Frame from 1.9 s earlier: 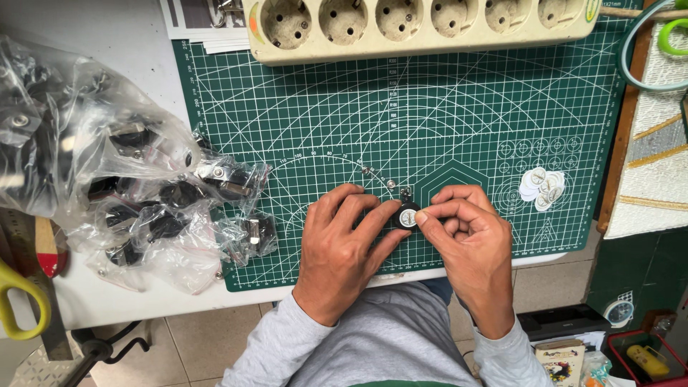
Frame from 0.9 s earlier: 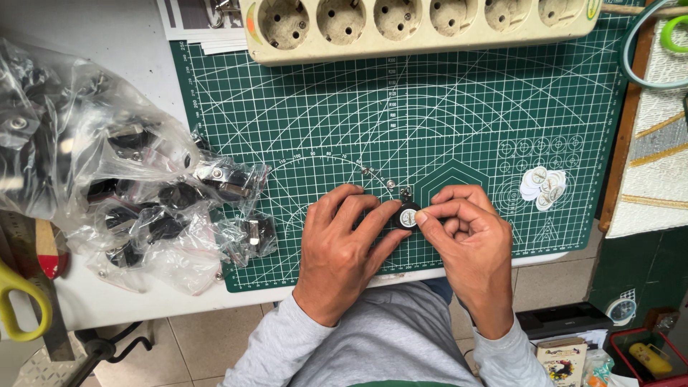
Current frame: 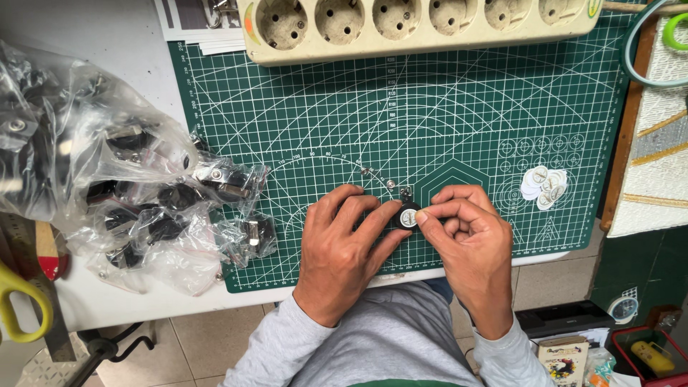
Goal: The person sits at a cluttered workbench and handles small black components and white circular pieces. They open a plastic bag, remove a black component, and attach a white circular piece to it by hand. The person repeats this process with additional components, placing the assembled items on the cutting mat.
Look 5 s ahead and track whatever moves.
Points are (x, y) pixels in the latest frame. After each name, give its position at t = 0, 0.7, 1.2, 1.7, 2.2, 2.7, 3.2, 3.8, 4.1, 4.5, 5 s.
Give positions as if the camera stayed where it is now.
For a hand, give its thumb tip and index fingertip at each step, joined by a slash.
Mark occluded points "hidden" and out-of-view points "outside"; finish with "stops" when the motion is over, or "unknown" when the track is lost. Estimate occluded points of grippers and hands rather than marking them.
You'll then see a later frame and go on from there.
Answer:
right hand: (421, 215)/(421, 212) (421, 216)/(422, 213) (420, 215)/(421, 213) (419, 215)/(421, 213) (419, 215)/(422, 212) (419, 216)/(422, 212) (418, 215)/(423, 212) (418, 214)/(422, 211) (418, 215)/(422, 213) (416, 214)/(422, 213) (435, 211)/(438, 209)

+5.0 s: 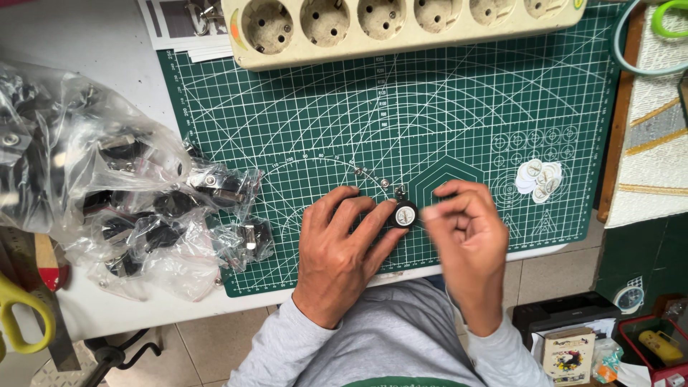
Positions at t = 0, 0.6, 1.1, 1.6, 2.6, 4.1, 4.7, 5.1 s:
black badge reel with clip: (404, 214) (403, 215) (403, 215) (402, 215) (403, 213) (411, 278) (401, 265) (395, 256)
round white printed sticker: (405, 216) (404, 217) (404, 217) (402, 218) (403, 215) (411, 281) (400, 267) (395, 260)
left hand: (399, 231)/(392, 202) (398, 232)/(391, 203) (396, 231)/(391, 203) (398, 231)/(391, 203) (396, 231)/(391, 202) (410, 314)/(402, 275) (395, 275)/(395, 254) (390, 264)/(387, 247)
right hand: (428, 212)/(432, 210) (410, 219)/(419, 195) (399, 222)/(414, 201) (406, 208)/(413, 201) (405, 222)/(415, 206) (423, 277)/(409, 244) (419, 264)/(402, 236) (409, 256)/(396, 231)

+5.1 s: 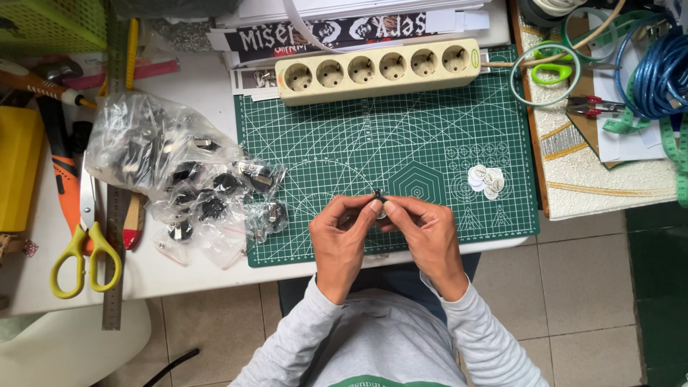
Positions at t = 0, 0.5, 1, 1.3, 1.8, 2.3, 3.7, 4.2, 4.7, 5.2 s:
black badge reel with clip: (381, 207) (377, 204) (384, 203) (386, 204) (384, 203) (384, 204) (383, 218) (378, 224) (380, 243) (387, 243)
round white printed sticker: (381, 211) (377, 206) (384, 204) (385, 206) (384, 205) (384, 207) (382, 219) (376, 224) (380, 245) (386, 245)
left hand: (376, 205)/(374, 197) (370, 201)/(373, 197) (366, 200)/(375, 191) (370, 201)/(379, 191) (378, 206)/(378, 189) (376, 206)/(378, 189) (379, 220)/(385, 204) (374, 225)/(382, 208) (382, 245)/(384, 222) (390, 247)/(393, 220)
right hand: (390, 207)/(382, 197) (393, 204)/(378, 195) (391, 206)/(387, 187) (386, 214)/(387, 190) (390, 210)/(386, 190) (401, 200)/(385, 195) (397, 208)/(386, 185) (408, 207)/(400, 200) (507, 131)/(514, 118) (486, 142)/(496, 124)

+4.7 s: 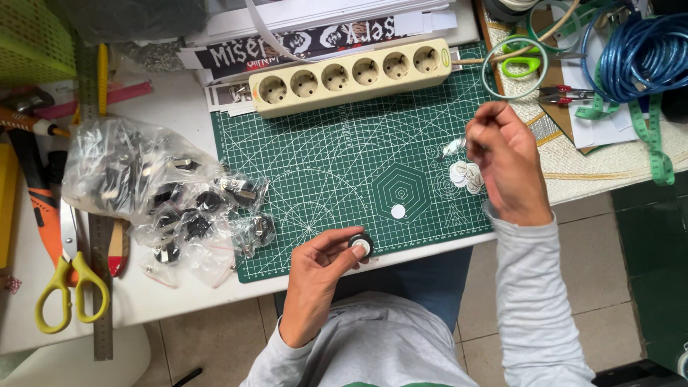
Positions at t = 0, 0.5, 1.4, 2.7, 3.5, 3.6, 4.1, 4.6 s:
black badge reel with clip: (360, 246) (367, 246) (360, 204) (357, 208) (370, 207) (373, 210) stops
round white printed sticker: (360, 248) (367, 248) (359, 206) (357, 210) (370, 209) (373, 212) stops
plain white backing paper disc: (398, 212) (398, 212) (406, 246) (570, 162) stops
left hand: (362, 248)/(363, 226) (370, 249)/(371, 222) (363, 207)/(357, 182) (354, 206)/(359, 189) (365, 208)/(366, 190) (367, 210)/(367, 191) (365, 210)/(370, 193) (373, 220)/(373, 192)
right hand: (473, 126)/(477, 113) (452, 138)/(461, 120) (413, 254)/(406, 234) (583, 183)/(582, 170) (401, 220)/(401, 198) (387, 219)/(386, 195) (385, 213)/(380, 197) (389, 212)/(379, 200)

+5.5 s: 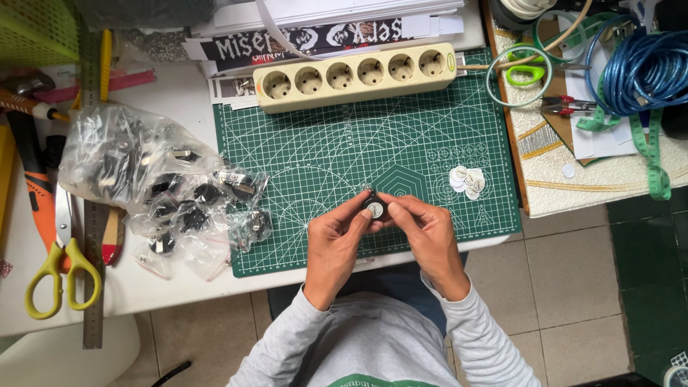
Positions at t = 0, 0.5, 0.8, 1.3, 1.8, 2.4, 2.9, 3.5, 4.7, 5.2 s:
black badge reel with clip: (374, 207) (377, 207) (378, 207) (387, 217) (382, 223) (384, 221) (381, 220) (392, 178) (387, 173) (384, 174)
round white printed sticker: (374, 210) (377, 208) (378, 209) (387, 217) (383, 224) (385, 223) (381, 222) (393, 179) (387, 173) (384, 175)
left hand: (368, 211)/(368, 189) (364, 209)/(370, 188) (366, 210)/(373, 188) (360, 214)/(366, 191) (373, 227)/(376, 208) (376, 229)/(377, 209) (374, 226)/(374, 206) (378, 183)/(385, 163) (385, 169)/(397, 155) (385, 173)/(395, 159)
right hand: (391, 209)/(379, 197) (393, 210)/(382, 192) (394, 209)/(384, 194) (390, 236)/(392, 201) (387, 244)/(387, 210) (390, 238)/(390, 208) (391, 226)/(386, 208) (405, 179)/(396, 163) (399, 180)/(397, 164) (397, 182)/(396, 171)

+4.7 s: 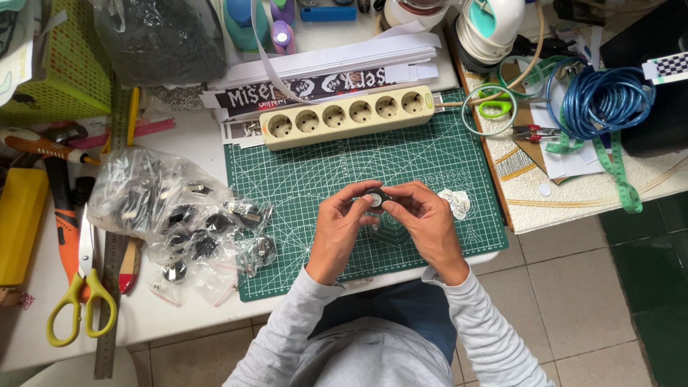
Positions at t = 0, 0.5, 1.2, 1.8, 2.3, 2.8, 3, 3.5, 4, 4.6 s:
left hand: (371, 196)/(381, 183) (371, 199)/(380, 188) (369, 199)/(376, 191) (369, 202)/(377, 191) (366, 203)/(374, 191) (360, 201)/(363, 190) (365, 205)/(367, 190) stops
right hand: (386, 206)/(383, 192) (384, 208)/(383, 198) (379, 211)/(378, 201) (388, 205)/(382, 196) (381, 198)/(379, 195) (400, 184)/(389, 173) (395, 185)/(384, 190) (384, 199)/(380, 190) (382, 203)/(375, 196) (387, 203)/(379, 192)

